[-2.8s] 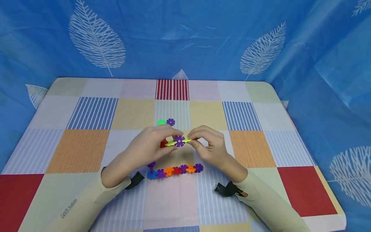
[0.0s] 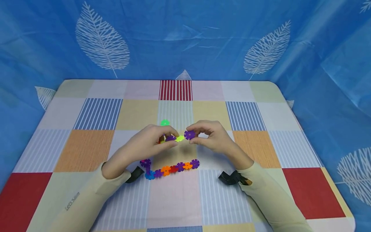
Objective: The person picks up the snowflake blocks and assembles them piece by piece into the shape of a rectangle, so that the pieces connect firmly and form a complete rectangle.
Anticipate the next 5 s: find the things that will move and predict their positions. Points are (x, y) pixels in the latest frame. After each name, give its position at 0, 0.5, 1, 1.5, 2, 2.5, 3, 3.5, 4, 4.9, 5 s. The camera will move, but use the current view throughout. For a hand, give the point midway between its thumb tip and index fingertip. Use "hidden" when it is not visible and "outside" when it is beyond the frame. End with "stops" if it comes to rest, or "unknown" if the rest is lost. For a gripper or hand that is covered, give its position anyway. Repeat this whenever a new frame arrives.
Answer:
multicolored snowflake block frame: (146, 164) (146, 164) (146, 165) (145, 166) (147, 165) (149, 167) (149, 168) (148, 166) (142, 168) (160, 180) (162, 181)
purple snowflake block: (190, 135) (189, 135) (190, 135) (190, 137) (188, 138) (187, 138) (187, 137) (180, 132) (173, 133) stops
pink snowflake block: (159, 148) (159, 148) (159, 148) (159, 148) (159, 148) (159, 148) (159, 148) (159, 148) (159, 148) (177, 141) (177, 141)
left hand: (179, 142) (180, 144) (180, 143) (180, 145) (181, 145) (183, 145) (182, 142) (174, 137) (166, 138) (168, 144) (170, 145)
right hand: (190, 137) (190, 137) (191, 139) (191, 140) (190, 141) (189, 141) (188, 140) (185, 136) (170, 144) (180, 144) (180, 144)

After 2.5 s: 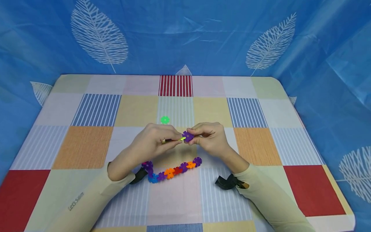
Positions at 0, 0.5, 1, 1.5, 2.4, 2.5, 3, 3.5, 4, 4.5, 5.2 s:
multicolored snowflake block frame: (148, 166) (149, 166) (147, 165) (141, 166) (160, 179) (162, 180) (162, 180) (164, 183) (178, 182) (180, 183) (185, 183)
purple snowflake block: (188, 136) (187, 135) (180, 130) (172, 130) (171, 129) (173, 130) (176, 131) (174, 131) (175, 130) (175, 132) (173, 135)
pink snowflake block: (158, 146) (158, 146) (158, 146) (158, 146) (177, 139) (177, 139) (180, 139) (186, 133) (188, 132) (187, 133) (184, 137)
left hand: (183, 143) (182, 140) (173, 134) (165, 136) (168, 142) (169, 143) (173, 139) (178, 136) (179, 137) (177, 137) (175, 139)
right hand: (190, 139) (189, 138) (185, 134) (170, 142) (180, 141) (180, 142) (184, 140) (185, 134) (187, 133) (187, 134) (184, 138)

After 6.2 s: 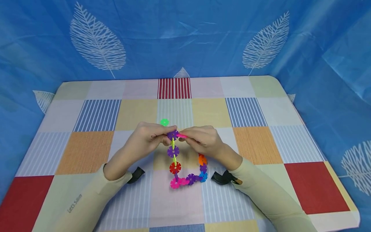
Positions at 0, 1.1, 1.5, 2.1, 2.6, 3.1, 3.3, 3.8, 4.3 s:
multicolored snowflake block frame: (191, 179) (175, 185) (173, 187) (176, 189) (178, 190) (178, 189) (178, 188) stops
purple snowflake block: (173, 134) (161, 138) (155, 140) (160, 141) (163, 142) (163, 140) stops
pink snowflake block: (182, 136) (169, 138) (165, 141) (169, 141) (172, 143) (172, 141) stops
left hand: (175, 136) (162, 141) (156, 145) (160, 145) (164, 146) (164, 145) (164, 144) stops
right hand: (182, 138) (176, 132) (162, 135) (180, 135) (184, 134) (186, 132) (188, 132) (188, 134) (183, 136)

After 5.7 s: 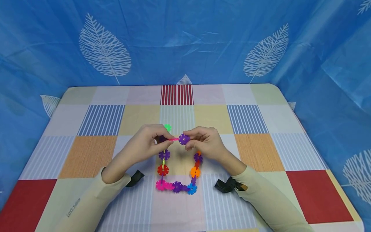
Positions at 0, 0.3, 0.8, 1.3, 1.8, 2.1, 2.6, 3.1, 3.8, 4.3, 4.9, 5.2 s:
multicolored snowflake block frame: (177, 187) (176, 186) (176, 187) (177, 188) (176, 191) (176, 190) (178, 191) (171, 191) (163, 192) stops
purple snowflake block: (162, 140) (162, 140) (163, 141) (164, 141) (164, 143) (164, 144) (162, 143) (151, 144) (145, 143) (146, 143) (151, 143) (153, 141)
pink snowflake block: (174, 139) (176, 141) (176, 142) (175, 142) (175, 145) (175, 145) (170, 144) (159, 146) (153, 144) (155, 145) (159, 144) (161, 143)
purple snowflake block: (184, 139) (185, 141) (185, 142) (185, 143) (184, 144) (183, 144) (179, 143) (168, 144) (162, 144) (163, 145) (168, 144) (169, 142)
green snowflake block: (168, 128) (168, 128) (168, 128) (168, 128) (168, 128) (168, 128) (168, 128) (168, 128) (169, 132) (171, 132) (177, 133) (183, 136)
left hand: (174, 144) (175, 146) (174, 148) (173, 146) (175, 149) (176, 149) (171, 147) (160, 149) (154, 147) (155, 147) (160, 148) (162, 147)
right hand: (186, 141) (187, 144) (188, 145) (188, 147) (187, 147) (184, 147) (182, 143) (172, 130) (171, 131) (173, 132) (180, 133) (186, 136)

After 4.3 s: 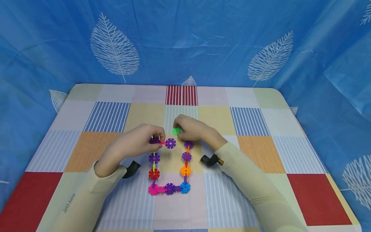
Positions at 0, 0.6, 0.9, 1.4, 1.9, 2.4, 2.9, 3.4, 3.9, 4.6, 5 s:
multicolored snowflake block frame: (170, 189) (171, 189) (171, 188) (180, 184) (178, 182) (180, 182) (181, 183) (183, 187) (180, 187) (179, 188) (176, 187)
purple snowflake block: (154, 141) (158, 141) (160, 139) (164, 136) (166, 137) (167, 138) (169, 140) (168, 140) (167, 141) (166, 138) (165, 138)
pink snowflake block: (162, 143) (166, 143) (168, 141) (171, 137) (172, 138) (173, 139) (174, 140) (175, 144) (172, 142) (171, 141) (170, 140)
purple snowflake block: (170, 143) (174, 143) (176, 141) (179, 136) (179, 137) (181, 138) (182, 140) (183, 143) (180, 141) (179, 139) (178, 138)
green snowflake block: (177, 131) (184, 132) (191, 135) (197, 135) (194, 136) (193, 138) (192, 139) (192, 142) (191, 140) (191, 138) (189, 137)
left hand: (162, 145) (167, 146) (169, 145) (173, 140) (180, 139) (183, 140) (184, 141) (186, 145) (183, 144) (182, 142) (182, 140)
right hand: (178, 131) (185, 132) (192, 135) (195, 136) (193, 139) (192, 140) (193, 141) (191, 145) (196, 136) (198, 143) (199, 142)

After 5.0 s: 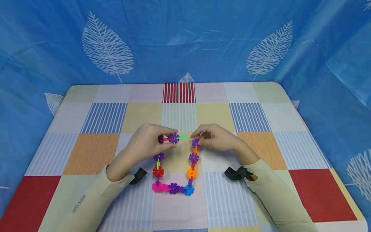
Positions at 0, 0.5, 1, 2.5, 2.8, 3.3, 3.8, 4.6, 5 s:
multicolored snowflake block frame: (173, 188) (177, 185) (177, 185) (175, 185) (174, 185) (175, 185) (174, 185) (182, 184) (183, 184)
pink snowflake block: (166, 140) (167, 138) (167, 140) (165, 140) (164, 140) (166, 140) (166, 140) (172, 139) (175, 138)
purple snowflake block: (174, 138) (175, 136) (175, 140) hidden hidden hidden hidden (179, 138) (183, 137)
green snowflake block: (183, 137) (183, 135) (183, 139) (182, 140) (182, 140) (183, 140) (182, 141) (187, 138) (190, 137)

